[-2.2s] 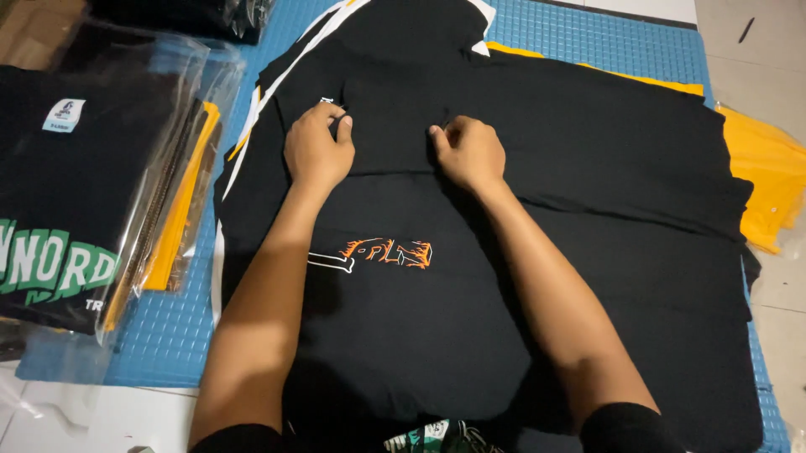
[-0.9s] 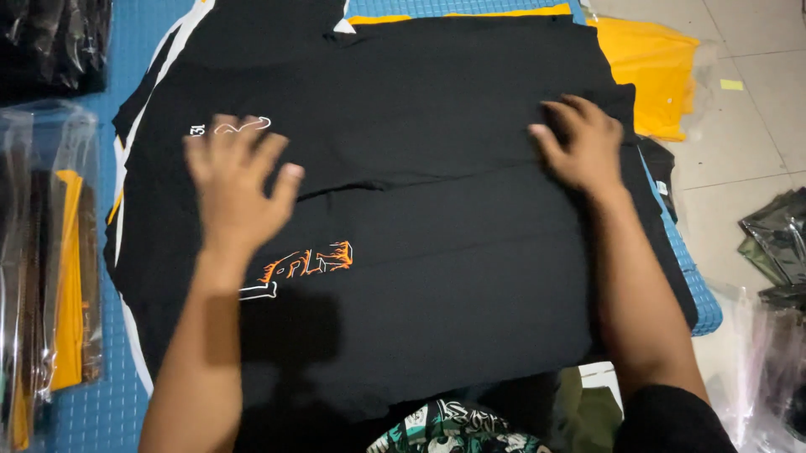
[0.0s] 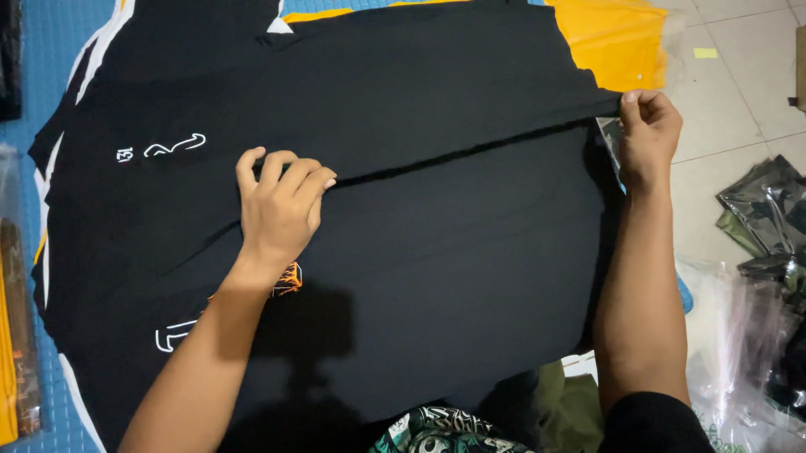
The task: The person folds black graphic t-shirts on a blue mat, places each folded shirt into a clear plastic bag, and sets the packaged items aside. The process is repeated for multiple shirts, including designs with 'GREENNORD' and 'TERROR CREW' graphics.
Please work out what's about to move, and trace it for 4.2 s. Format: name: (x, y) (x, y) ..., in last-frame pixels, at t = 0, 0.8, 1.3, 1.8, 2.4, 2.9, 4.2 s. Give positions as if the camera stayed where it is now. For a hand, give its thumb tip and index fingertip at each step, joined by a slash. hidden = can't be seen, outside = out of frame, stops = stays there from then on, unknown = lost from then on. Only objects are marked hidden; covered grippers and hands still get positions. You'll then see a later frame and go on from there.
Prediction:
left hand: (318, 168)/(326, 182) (322, 179)/(315, 189) (304, 183)/(311, 188) (301, 203)/(313, 208) (311, 219)/(334, 207) (298, 220)/(303, 225) (363, 245)/(362, 212)
right hand: (629, 92)/(625, 99) (614, 121)/(613, 106) (613, 115)/(617, 103) (605, 133)/(601, 125) (526, 111)/(536, 81) (542, 102)/(551, 77) (590, 125)/(574, 114)

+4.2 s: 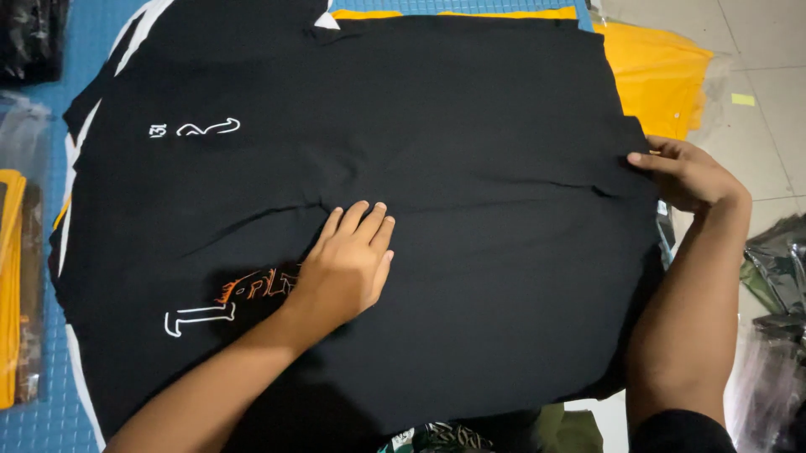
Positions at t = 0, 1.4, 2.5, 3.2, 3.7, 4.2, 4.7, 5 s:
black t-shirt with orange flame print: (390, 201) (321, 206) (343, 199) (343, 203) (348, 202) (346, 202) (429, 190) (447, 192)
left hand: (388, 252)/(391, 219) (382, 179)/(380, 153) (415, 183)/(393, 138) (432, 230)/(430, 191) (427, 223)/(425, 186) (342, 175)/(316, 140) (270, 164)/(245, 137) (242, 163)/(210, 130)
right hand: (631, 160)/(614, 146) (401, 190)/(389, 159) (435, 153)/(451, 115) (495, 168)/(498, 148) (484, 187)/(504, 183) (499, 170)/(500, 170) (598, 147)/(598, 148) (613, 157)/(609, 152)

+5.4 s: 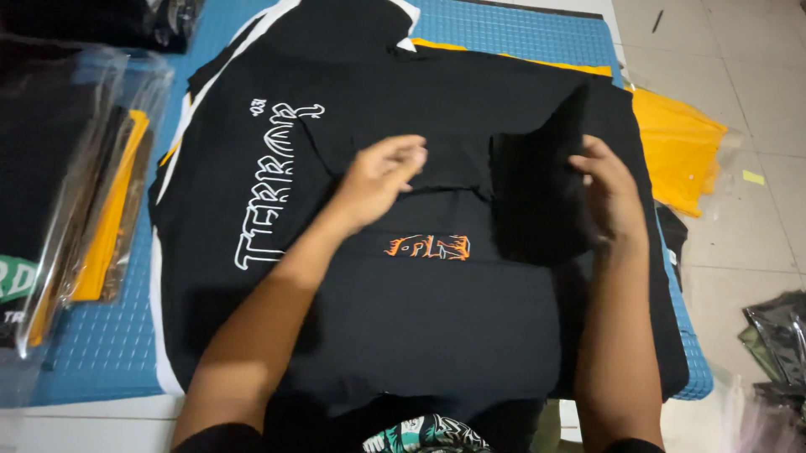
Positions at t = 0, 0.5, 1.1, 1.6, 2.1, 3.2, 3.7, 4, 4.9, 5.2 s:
black t-shirt with orange flame print: (466, 191) (399, 185) (374, 184) (375, 184) (370, 188) (378, 180) (377, 183) (394, 183) (442, 183) (440, 184)
left hand: (420, 160)/(420, 141) (376, 140)/(382, 149) (308, 149)/(300, 153) (363, 156)/(339, 131) (358, 180)/(336, 148) (350, 141)/(328, 109) (449, 247)/(430, 178) (419, 249)/(447, 177) (390, 107)/(419, 115) (381, 106)/(394, 109)
right hand: (574, 161)/(568, 137) (369, 171)/(366, 147) (360, 194)/(376, 144) (356, 211)/(374, 144) (372, 210)/(397, 152) (414, 160)/(429, 130) (438, 174)/(436, 144) (476, 168)/(473, 145) (499, 166)/(490, 161) (490, 167)/(483, 161)

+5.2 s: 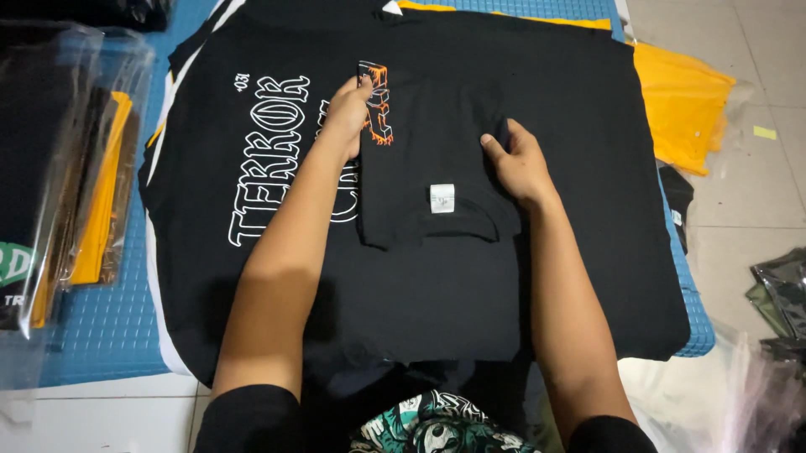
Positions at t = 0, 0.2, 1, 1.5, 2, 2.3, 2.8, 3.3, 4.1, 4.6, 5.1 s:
clear plastic bag: hidden hidden hidden hidden hidden hidden hidden (706, 383) outside (488, 157) (381, 117)
left hand: (368, 77)/(382, 80) (357, 86)/(347, 41) (430, 133)/(411, 94) (430, 134)/(412, 94) (433, 136)/(414, 95) (462, 151)/(466, 115) (479, 192)/(480, 145) (474, 187)/(477, 148) (468, 182)/(477, 140) (420, 138)/(427, 133) (342, 126)/(321, 108)
right hand: (483, 134)/(476, 128) (484, 141)/(506, 118) (414, 225)/(417, 216) (427, 238)/(427, 245) (636, 292)/(627, 295) (795, 410)/(788, 427) (718, 399)/(759, 406) (610, 363)/(625, 361) outside (637, 64)/(560, 86) (483, 143)/(507, 134)

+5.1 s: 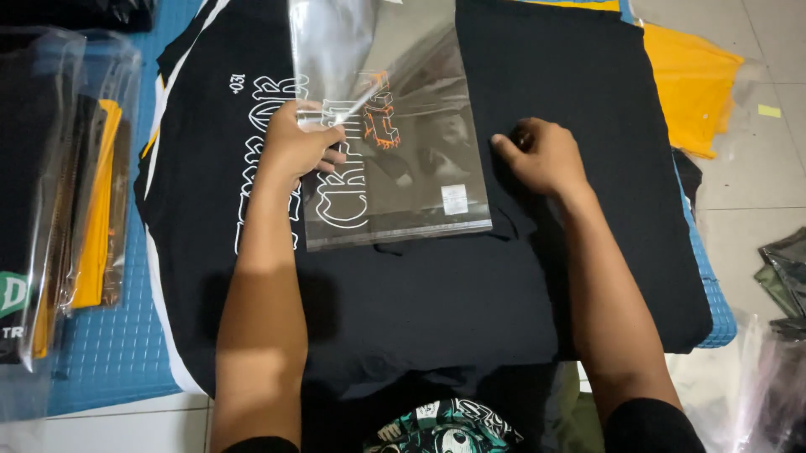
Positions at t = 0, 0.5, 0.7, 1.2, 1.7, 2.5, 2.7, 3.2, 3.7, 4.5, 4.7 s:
black t-shirt with orange flame print: (438, 157) (443, 158) (462, 160) (526, 187) (538, 189) (532, 196) (504, 192) (504, 198) (482, 210) (547, 155) (550, 156)
clear plastic bag: (384, 116) (367, 122) (358, 122) (349, 138) (349, 138) (349, 138) (349, 138) (349, 138) (349, 138) (359, 104) (375, 88)
left hand: (344, 128)/(320, 109) (319, 132)/(295, 109) (305, 135)/(282, 107) (303, 132)/(252, 73) (514, 213)/(453, 161) (512, 201)/(480, 126) (498, 196)/(463, 127) (511, 183)/(519, 144) (458, 124)/(443, 120) (417, 159)/(374, 125) (436, 172)/(403, 126)
right hand: (493, 139)/(516, 128) (486, 133)/(491, 134) (511, 139)/(518, 131) (580, 172)/(589, 155) (569, 166)/(584, 133) (544, 165)/(553, 112) (502, 155)/(487, 113) (503, 222)/(509, 129) (509, 236)/(472, 158) (561, 165)/(568, 107) (561, 166)/(569, 108)

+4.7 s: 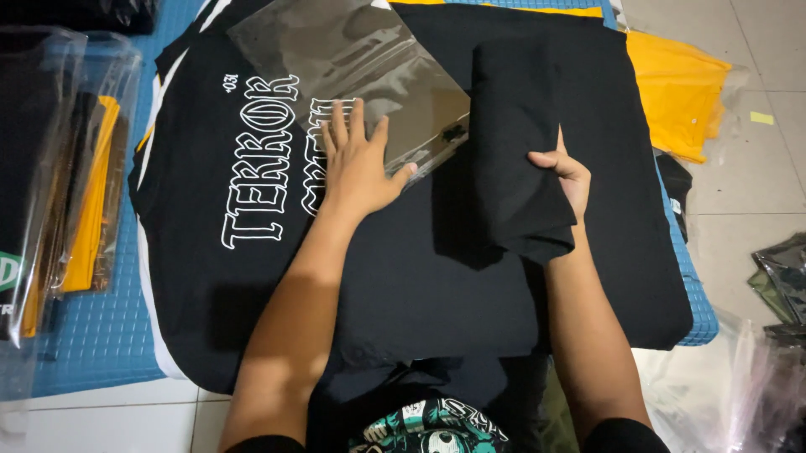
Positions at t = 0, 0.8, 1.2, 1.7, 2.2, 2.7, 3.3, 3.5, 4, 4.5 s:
black t-shirt with orange flame print: (520, 151) (526, 147) (526, 148) (528, 147) (519, 149) (514, 149) (499, 160) (517, 157) (495, 166) (455, 195)
clear plastic bag: (353, 86) (355, 74) (355, 86) (358, 88) (353, 99) (334, 65) (328, 68) (339, 86) (345, 114) (354, 92)
left hand: (414, 167)/(382, 123) (406, 138)/(387, 122) (390, 149)/(393, 145) (386, 169)/(391, 164) (392, 186)/(386, 174) (365, 146)/(367, 143) (375, 154)/(377, 146) (403, 178)/(399, 168) (383, 169)/(385, 164) (358, 130)/(374, 126)
right hand: (534, 161)/(543, 107) (537, 157)/(549, 104) (539, 161)/(549, 107) (540, 159)/(549, 106) (533, 163)/(542, 109) (528, 161)/(534, 105) (522, 181)/(517, 119) (541, 174)/(537, 110) (519, 185)/(511, 121) (481, 212)/(447, 154)

